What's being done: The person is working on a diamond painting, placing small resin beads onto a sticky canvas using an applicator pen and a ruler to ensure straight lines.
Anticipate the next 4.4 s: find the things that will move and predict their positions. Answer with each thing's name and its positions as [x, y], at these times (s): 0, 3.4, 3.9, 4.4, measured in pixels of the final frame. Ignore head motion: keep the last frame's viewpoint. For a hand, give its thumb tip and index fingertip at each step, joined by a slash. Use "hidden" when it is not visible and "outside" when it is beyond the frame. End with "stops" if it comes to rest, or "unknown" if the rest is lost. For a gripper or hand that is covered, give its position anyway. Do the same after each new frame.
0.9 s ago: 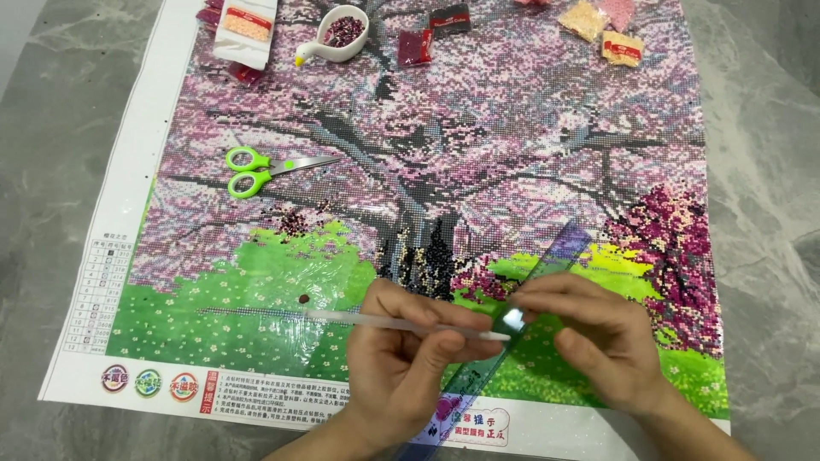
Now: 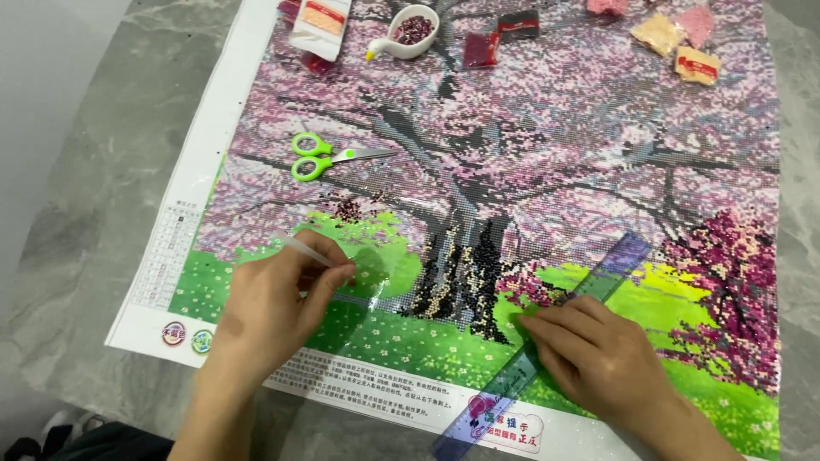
right hand: [531, 339]/[519, 320] [534, 375]/[532, 329] [526, 387]/[533, 339] [653, 322]/[609, 277]

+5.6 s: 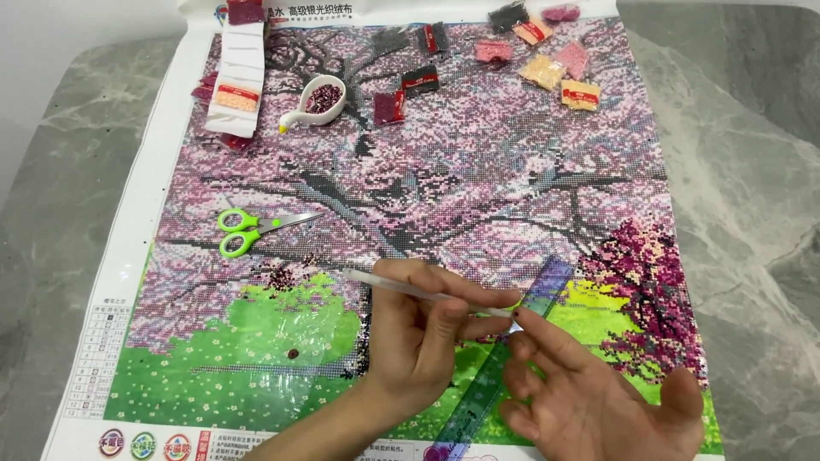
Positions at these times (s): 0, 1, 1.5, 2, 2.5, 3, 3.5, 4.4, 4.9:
translucent white applicator pen: [432, 295] [429, 289] [431, 281] [359, 236] [438, 269] [444, 279] [441, 279] stops
left hand: [454, 300]/[436, 290] [453, 293]/[438, 288] [451, 281]/[439, 277] [391, 241]/[390, 236] [462, 283]/[457, 278] [468, 292]/[462, 278] [467, 292]/[463, 283] [466, 288]/[459, 280] [465, 286]/[457, 282]
right hand: [680, 370]/[512, 316] [681, 369]/[507, 312] [677, 360]/[508, 308] [557, 285]/[545, 232] [506, 277]/[484, 263] [499, 291]/[485, 283] [496, 295]/[487, 294] [494, 296]/[487, 297] [492, 304]/[480, 303]

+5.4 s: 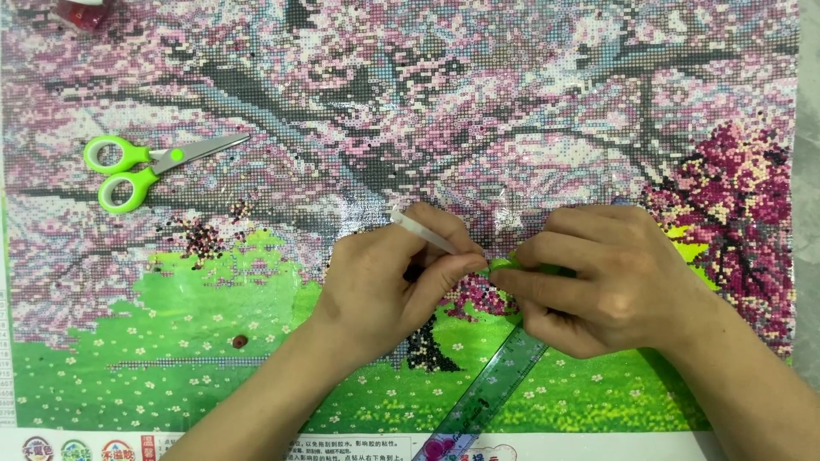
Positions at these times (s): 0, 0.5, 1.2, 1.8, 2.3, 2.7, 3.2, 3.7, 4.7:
translucent white applicator pen: [436, 239] [416, 223] [417, 237] [449, 279] [462, 294] [450, 281] [424, 246] [429, 245] [457, 268]
left hand: [474, 260]/[465, 254] [458, 246]/[444, 231] [450, 258]/[435, 242] [488, 291]/[474, 277] [493, 298]/[488, 287] [488, 288]/[477, 276] [461, 256]/[450, 247] [470, 261]/[458, 253] [489, 287]/[471, 278]
right hand: [511, 288]/[496, 282] [513, 284]/[502, 277] [528, 277]/[524, 258] [565, 198]/[549, 202] [558, 200]/[540, 203] [553, 207]/[535, 205] [505, 308]/[495, 302] [500, 303]/[493, 303] [499, 301]/[502, 300]

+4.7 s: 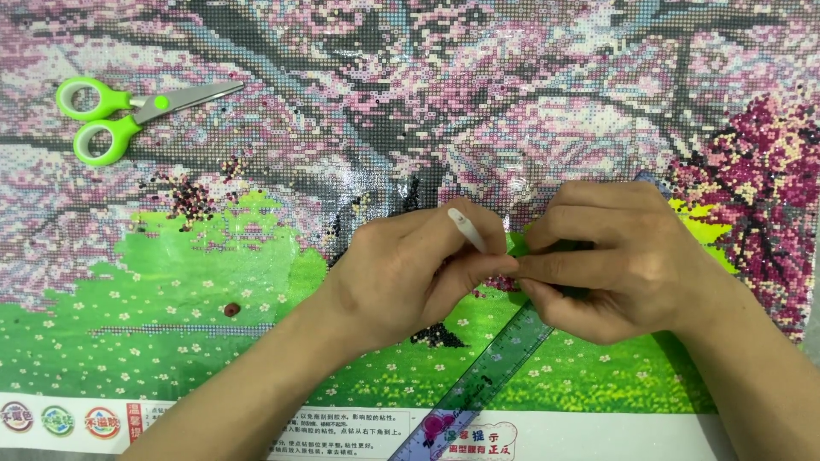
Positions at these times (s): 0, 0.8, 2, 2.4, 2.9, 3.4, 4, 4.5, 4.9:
translucent white applicator pen: [473, 238] [473, 239] [483, 224] [445, 222] [451, 242] [463, 251] [461, 237] stops
left hand: [506, 260]/[488, 250] [508, 262]/[489, 250] [503, 278]/[490, 276] [490, 266]/[469, 252] [489, 271]/[476, 244] [499, 274]/[487, 247] [502, 268]/[485, 244] stops
right hand: [516, 275]/[518, 275] [516, 273]/[521, 275] [529, 280]/[519, 281] [531, 294]/[508, 289] [530, 274]/[521, 276] [527, 266]/[514, 273] stops

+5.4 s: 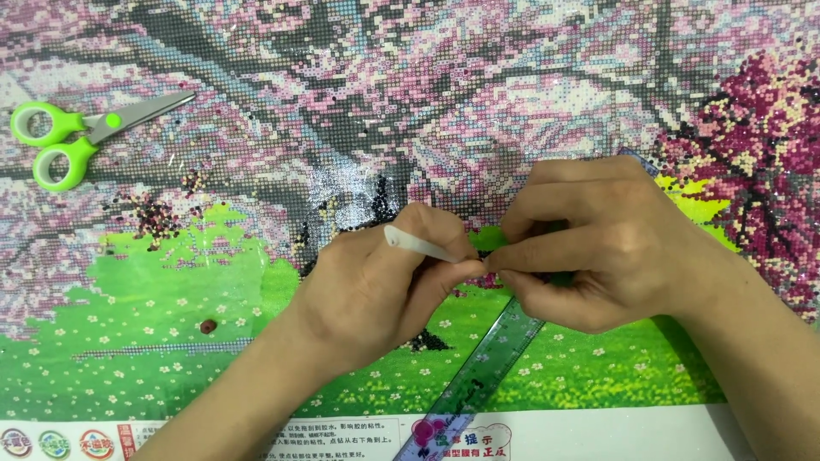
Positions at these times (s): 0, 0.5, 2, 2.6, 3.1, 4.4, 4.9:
translucent white applicator pen: [430, 250] [413, 336] [411, 310] [407, 310] [405, 308] [381, 270] [382, 269]
left hand: [471, 270]/[459, 246] [465, 294]/[458, 290] [464, 279]/[429, 294] [464, 281]/[430, 295] [466, 284]/[428, 295] [448, 268]/[426, 272] [449, 272]/[429, 272]
right hand: [499, 264]/[489, 270] [501, 280]/[491, 278] [501, 275]/[489, 277] [503, 277]/[488, 279] [501, 277]/[486, 279] [498, 289]/[478, 283] [495, 293]/[477, 283]

